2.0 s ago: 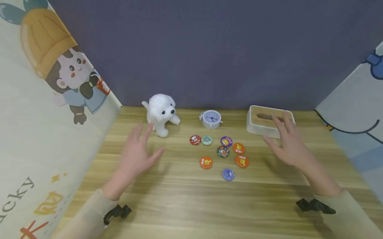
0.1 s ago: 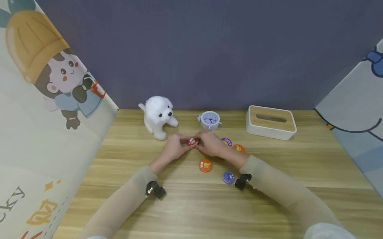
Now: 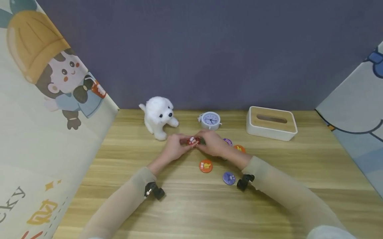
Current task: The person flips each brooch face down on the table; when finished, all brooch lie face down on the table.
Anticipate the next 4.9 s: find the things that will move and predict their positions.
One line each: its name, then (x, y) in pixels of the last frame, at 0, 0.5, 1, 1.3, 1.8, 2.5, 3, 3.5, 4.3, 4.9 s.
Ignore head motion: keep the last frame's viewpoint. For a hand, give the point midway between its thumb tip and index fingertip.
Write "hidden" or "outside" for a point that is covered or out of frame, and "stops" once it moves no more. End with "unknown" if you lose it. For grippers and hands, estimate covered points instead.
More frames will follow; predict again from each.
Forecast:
red and white brooch: (193, 141) (195, 132) (196, 127) (195, 127) (197, 125) (197, 125) (197, 125) (197, 125) (196, 129) (197, 134)
left hand: (194, 142) (194, 134) (194, 128) (194, 126) (196, 127) (196, 127) (195, 127) (194, 128) (195, 130) (194, 136)
right hand: (196, 143) (199, 133) (200, 130) (199, 129) (203, 125) (202, 123) (202, 125) (202, 124) (200, 127) (202, 135)

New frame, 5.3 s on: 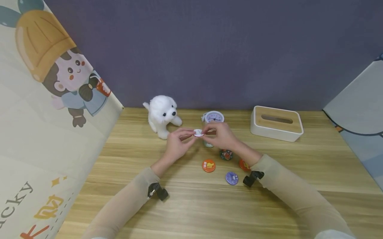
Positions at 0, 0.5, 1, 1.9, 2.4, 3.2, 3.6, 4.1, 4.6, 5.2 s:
red and white brooch: (199, 133) (197, 136) (195, 141) hidden hidden (195, 143) stops
pale green brooch: (208, 144) hidden hidden (209, 143) (210, 137) (213, 127) (215, 123) (213, 125) (214, 128) (214, 136)
left hand: (197, 137) (197, 139) (196, 143) (210, 144) (211, 138) (212, 125) (213, 122) (213, 124) (213, 129) (214, 137)
right hand: (203, 137) (202, 141) (201, 144) (213, 146) (214, 141) (220, 129) (221, 124) (220, 124) (219, 129) (217, 138)

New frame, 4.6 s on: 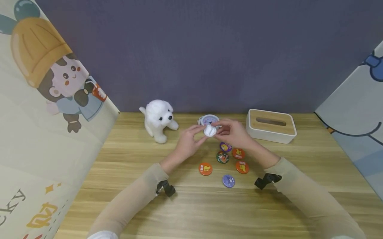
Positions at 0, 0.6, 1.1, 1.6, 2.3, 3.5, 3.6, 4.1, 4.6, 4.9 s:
pale green brooch: (210, 131) (210, 139) (209, 143) stops
purple and yellow brooch: (226, 147) (226, 147) (226, 147) (226, 147) (226, 147) (225, 142) (226, 141) (226, 135) (227, 129) (228, 130)
left hand: (209, 132) (211, 140) (210, 145) (210, 146) (217, 143) (225, 143) (225, 141) (225, 134) (225, 130) (227, 130)
right hand: (215, 131) (213, 140) (212, 145) (212, 145) (226, 140) (230, 145) (231, 143) (231, 139) (234, 133) (235, 130)

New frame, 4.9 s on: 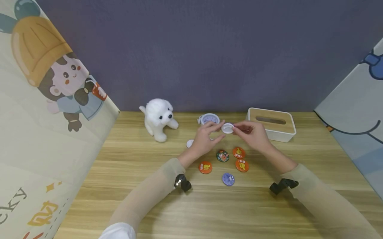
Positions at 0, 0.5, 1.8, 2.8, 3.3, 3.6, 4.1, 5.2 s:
purple and yellow brooch: (227, 128) (229, 131) (229, 139) (226, 142) stops
orange brooch with yellow figure: (239, 153) (239, 153) (239, 153) (239, 153) (239, 153) (239, 153) (239, 155) (244, 135)
left hand: (227, 129) (230, 131) (229, 139) (226, 143) (236, 147) (240, 154) (241, 154) (244, 134)
right hand: (235, 129) (234, 131) (233, 140) (230, 142) (244, 145) (245, 153) (246, 156) (252, 139)

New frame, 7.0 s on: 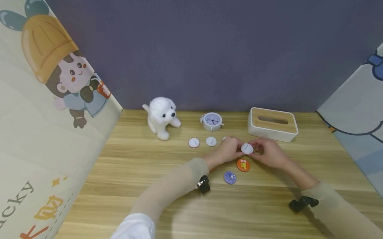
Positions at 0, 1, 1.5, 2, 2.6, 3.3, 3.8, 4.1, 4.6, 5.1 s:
orange brooch with yellow figure: (243, 165) (243, 165) (244, 165) (245, 162) (255, 179) (246, 163) (244, 159) (248, 151) (250, 150) (247, 158)
left hand: (248, 153) (241, 159) (240, 165) (247, 162) (248, 170) (245, 163) (247, 156) (249, 149) (251, 152) (250, 160)
right hand: (251, 151) (254, 158) (248, 166) (249, 163) (260, 182) (252, 167) (250, 164) (254, 156) (255, 151) (250, 161)

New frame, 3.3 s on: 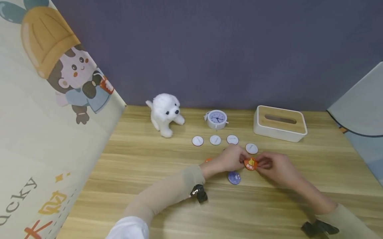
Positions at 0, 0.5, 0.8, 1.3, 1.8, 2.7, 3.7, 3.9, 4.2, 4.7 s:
orange brooch with yellow figure: (251, 164) (250, 160) (254, 152) (256, 151) (252, 159) (247, 162) stops
dark green multicolored brooch: hidden hidden hidden hidden hidden hidden (229, 155) (230, 153) (231, 147) (234, 139)
left hand: (251, 163) (252, 156) (255, 150) (257, 153) (255, 161) (248, 162) (230, 156) (231, 153) (233, 148) (233, 140)
right hand: (258, 168) (256, 165) (260, 157) (261, 152) (256, 162) (251, 162) (233, 156) (233, 155) (236, 150) (240, 142)

